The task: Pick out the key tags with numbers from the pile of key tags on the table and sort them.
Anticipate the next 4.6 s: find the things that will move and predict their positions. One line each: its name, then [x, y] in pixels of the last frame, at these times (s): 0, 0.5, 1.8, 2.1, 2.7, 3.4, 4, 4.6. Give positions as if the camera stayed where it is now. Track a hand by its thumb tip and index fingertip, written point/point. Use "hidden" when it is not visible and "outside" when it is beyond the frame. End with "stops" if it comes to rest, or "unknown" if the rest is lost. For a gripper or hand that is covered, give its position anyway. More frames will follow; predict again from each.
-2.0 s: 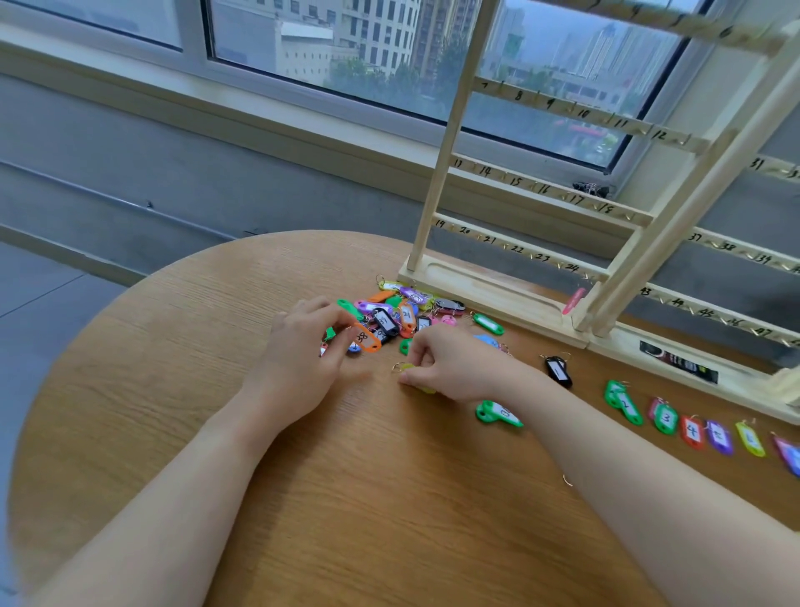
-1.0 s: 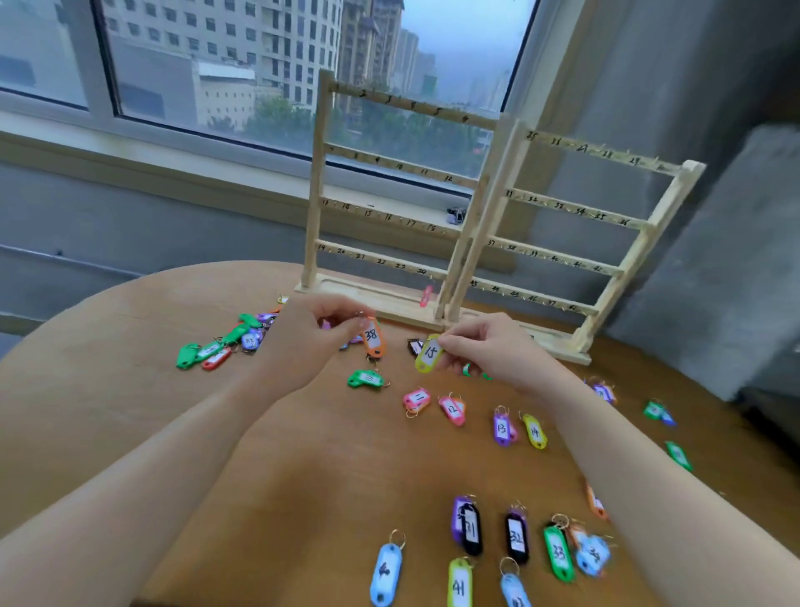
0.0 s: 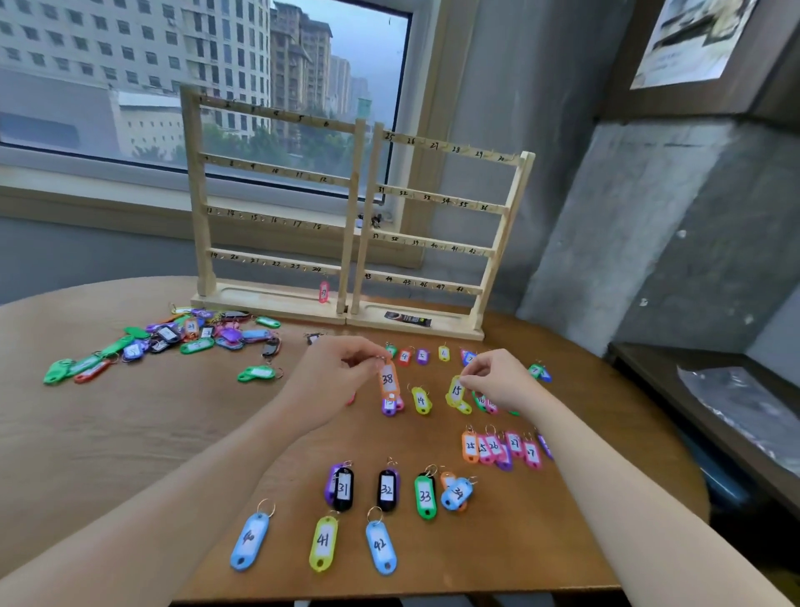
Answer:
orange key tag 38: [389, 379] [411, 394] [565, 500] [576, 505] stops
left hand: [377, 361]/[392, 358] [403, 377]/[414, 379] [561, 475]/[557, 478] [575, 472]/[577, 479] [457, 395]/[465, 398] [149, 370]/[151, 363] [188, 344]/[185, 344] [189, 341]/[180, 335]
right hand: [459, 378]/[461, 383] [467, 383]/[468, 390] [595, 419]/[598, 432] [604, 435]/[604, 448] [534, 388]/[536, 404] [261, 349]/[260, 356] [231, 327]/[239, 339] [228, 317]/[222, 325]

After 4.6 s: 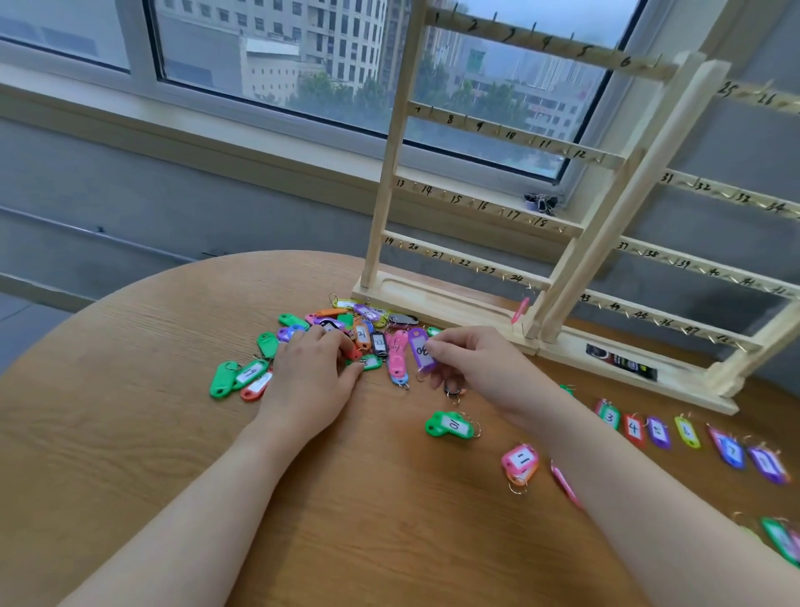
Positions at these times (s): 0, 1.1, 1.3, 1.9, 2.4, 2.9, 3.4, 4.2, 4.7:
purple key tag 30: [422, 352] [578, 558] [594, 605] outside outside stops
green key tag 40: [370, 363] [403, 388] [456, 464] outside outside outside stops
pink key tag 18: [398, 363] [398, 363] [398, 363] [398, 363] [398, 363] [398, 363] [398, 363] [395, 354] [423, 363]
left hand: [363, 356]/[351, 346] [395, 397]/[395, 386] [468, 482]/[463, 462] outside outside outside [329, 362]/[334, 348] [332, 336]/[345, 319] [344, 341]/[347, 336]
right hand: [427, 344]/[416, 353] [583, 529]/[572, 537] [598, 577]/[592, 587] [525, 603]/outside outside [504, 569]/[498, 578] [442, 415]/[438, 423] [398, 362]/[398, 366] [438, 361]/[424, 360]

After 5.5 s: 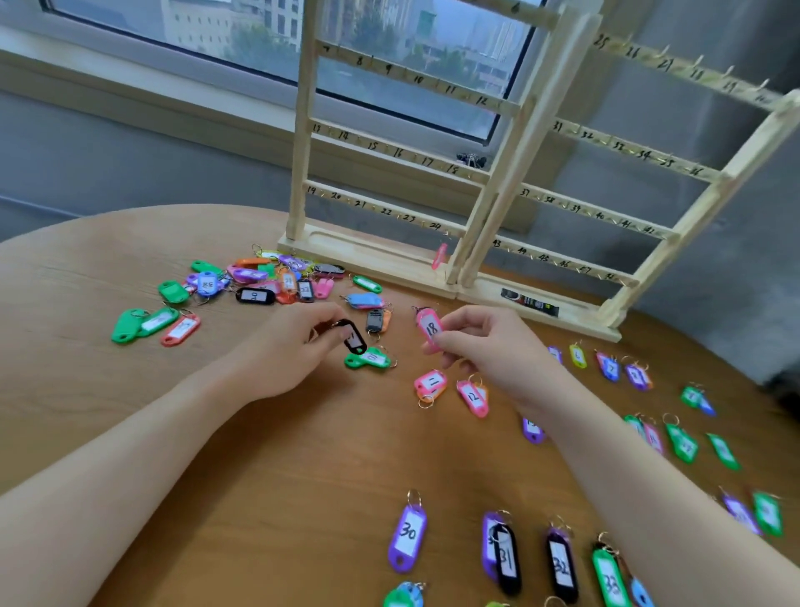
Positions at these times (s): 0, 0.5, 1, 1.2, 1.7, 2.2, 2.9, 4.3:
pink key tag 18: [430, 327] [525, 407] [684, 478] [767, 517] outside outside outside [723, 451]
black key tag 39: [351, 335] [367, 358] [462, 358] [561, 397] [723, 523] [760, 578] outside outside
left hand: [349, 329]/[356, 337] [370, 353]/[379, 346] [473, 353]/[487, 351] [583, 395]/[593, 401] [776, 529]/[777, 526] outside outside [623, 405]/[626, 413]
right hand: [435, 342]/[434, 336] [526, 406]/[525, 416] [686, 478]/[687, 495] [771, 518]/[767, 536] outside outside outside [734, 434]/[738, 441]

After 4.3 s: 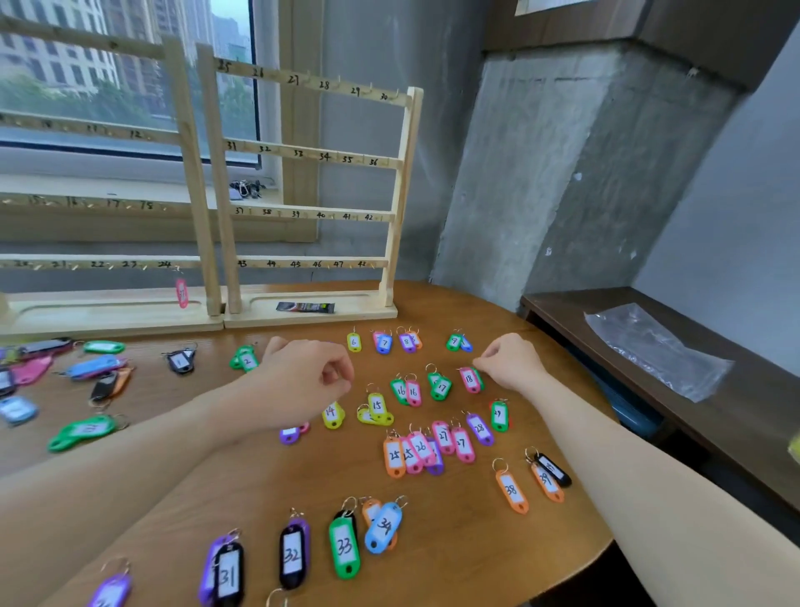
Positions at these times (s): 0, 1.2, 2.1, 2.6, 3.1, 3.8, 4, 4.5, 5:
light blue key tag 35: [16, 409] [15, 411] [4, 415] outside [27, 411] [195, 448] [248, 461] [366, 472] [431, 491]
black key tag 28: [104, 387] [104, 387] [88, 396] [74, 356] [160, 377] [332, 426] [385, 443] [457, 451] [501, 480]
left hand: [347, 377]/[347, 383] [6, 403]/[31, 382] [12, 406]/outside outside [33, 417]/[33, 396] [209, 416]/[200, 431] [263, 429]/[256, 432] [366, 438]/[365, 446] [434, 460]/[432, 468]
right hand: [473, 362]/[477, 366] [95, 355]/[84, 359] [66, 405]/[83, 394] [80, 347]/[54, 359] [164, 382]/[142, 384] [338, 427]/[336, 440] [388, 441]/[408, 446] [465, 458]/[463, 466] [510, 479]/[514, 481]

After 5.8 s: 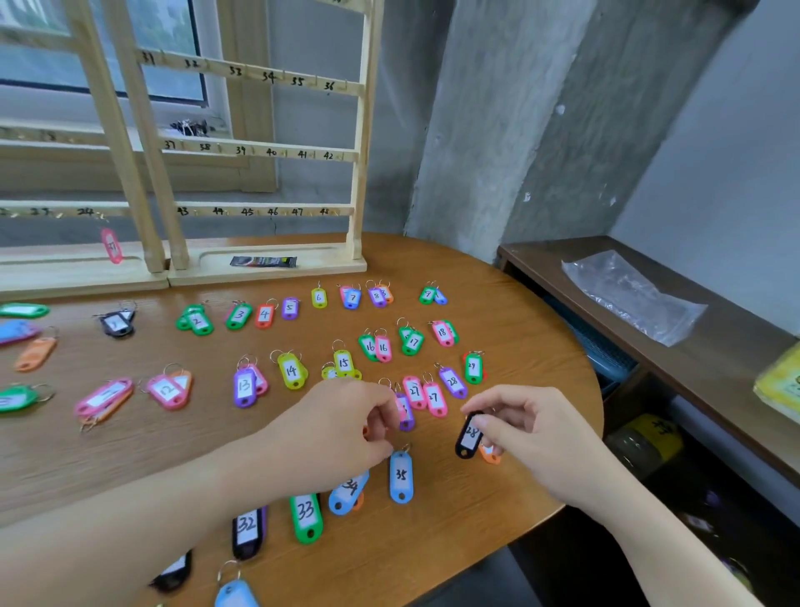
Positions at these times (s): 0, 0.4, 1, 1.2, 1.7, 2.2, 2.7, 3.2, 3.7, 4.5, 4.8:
black key tag 28: [470, 434] [460, 381] [450, 385] stops
orange key tag 4: [35, 353] [35, 353] [35, 353] [35, 353] [35, 353] [35, 353] [33, 342] [35, 335] [26, 325] [302, 311] [351, 341]
light blue key tag 6: [12, 330] [12, 330] [12, 330] [12, 330] [12, 330] [12, 330] [1, 334] outside outside [44, 323] [149, 323]
left hand: [390, 442]/[395, 433] [332, 412]/[332, 402] [298, 407]/[300, 405] [232, 405]/[233, 405] outside outside outside outside outside [28, 315]/[34, 307] [135, 299]/[147, 303]
right hand: [476, 419]/[464, 416] [463, 368]/[457, 365] [458, 351]/[450, 352] [434, 334]/[428, 338] [227, 322]/[226, 333] [40, 343]/[30, 331] [24, 346]/[35, 339] [45, 335]/[31, 329] [33, 318]/[16, 318] [302, 307]/[304, 308] [352, 330]/[347, 337]

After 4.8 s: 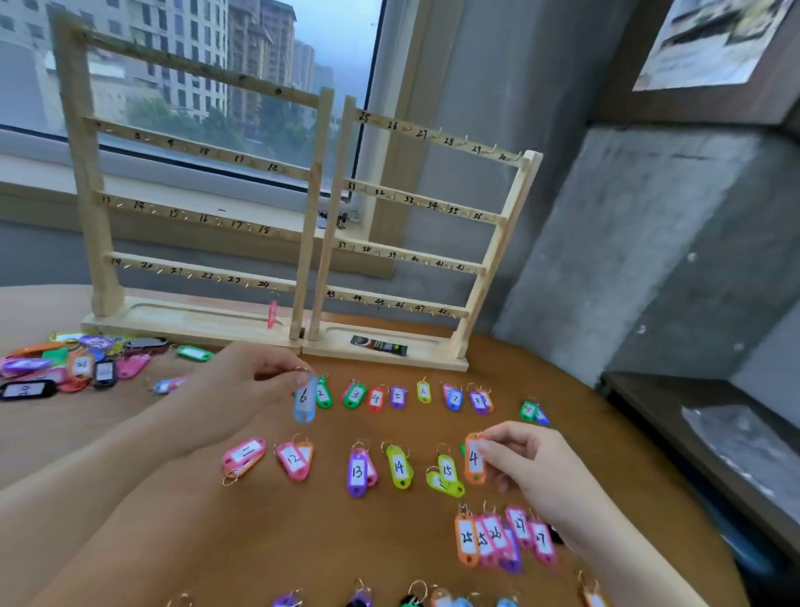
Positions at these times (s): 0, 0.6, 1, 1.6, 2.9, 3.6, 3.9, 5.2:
orange key tag 4: [475, 458] [386, 400] [377, 403] stops
light blue key tag 6: [305, 398] [353, 391] [361, 389] [426, 394] stops
pink key tag 5: [172, 384] [172, 384] [172, 384] [172, 384] [172, 384] [183, 386] [198, 376] [397, 392]
light blue key tag 3: [160, 387] [160, 387] [160, 387] [160, 387] [160, 387] [160, 387] [175, 391] [188, 412]
left hand: [303, 376]/[314, 383] [358, 374]/[361, 372] [369, 369]/[372, 370] [428, 378]/[430, 378] [129, 383]/[138, 384] [154, 378]/[168, 371] [149, 380]/[164, 373] [165, 400]/[178, 398]
right hand: [475, 446]/[471, 452] [391, 387]/[388, 396] [383, 384]/[384, 393] [471, 379]/[467, 394] [258, 400]/[254, 416] [202, 366]/[204, 371] [209, 359]/[217, 362] [407, 380]/[404, 380]

